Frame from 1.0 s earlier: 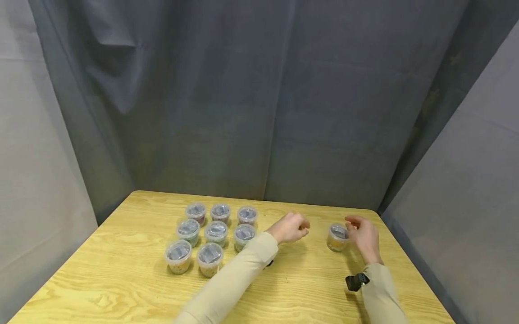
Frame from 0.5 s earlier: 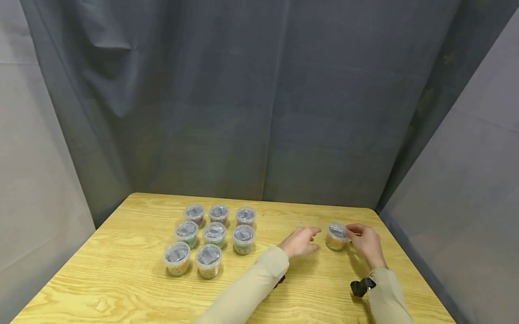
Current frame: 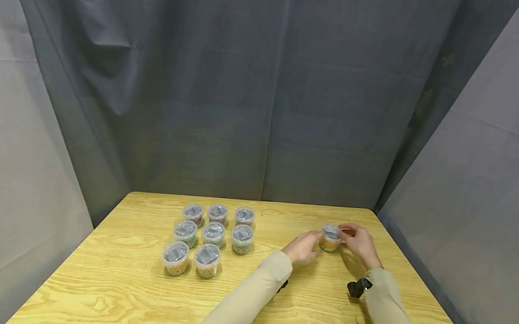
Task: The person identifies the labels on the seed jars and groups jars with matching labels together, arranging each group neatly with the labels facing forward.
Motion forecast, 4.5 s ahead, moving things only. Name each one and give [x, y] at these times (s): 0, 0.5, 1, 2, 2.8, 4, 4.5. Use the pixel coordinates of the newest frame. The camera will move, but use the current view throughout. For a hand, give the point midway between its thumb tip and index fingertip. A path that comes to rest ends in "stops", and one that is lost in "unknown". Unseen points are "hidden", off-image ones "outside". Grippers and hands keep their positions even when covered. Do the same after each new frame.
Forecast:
clear lidded seed jar with orange label: [330, 238] [323, 238] [311, 227] [295, 222] [280, 221] [259, 231] [250, 240]
left hand: [327, 239] [321, 233] [316, 223] [300, 218] [289, 217] [266, 220] [259, 230]
right hand: [343, 227] [335, 228] [324, 225] [310, 218] [296, 217] [274, 226] [267, 238]

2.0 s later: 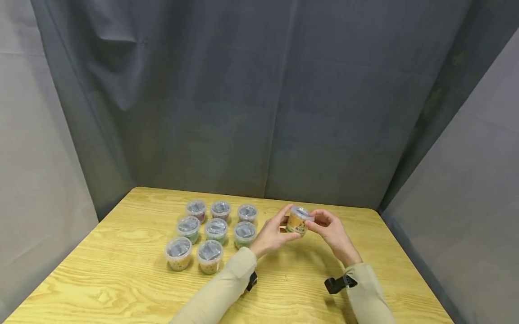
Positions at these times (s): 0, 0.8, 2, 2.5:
clear lidded seed jar with orange label: [298, 221] [282, 219] [261, 229] [252, 237]
left hand: [303, 216] [292, 216] [269, 218] [261, 228]
right hand: [313, 217] [299, 216] [277, 225] [269, 236]

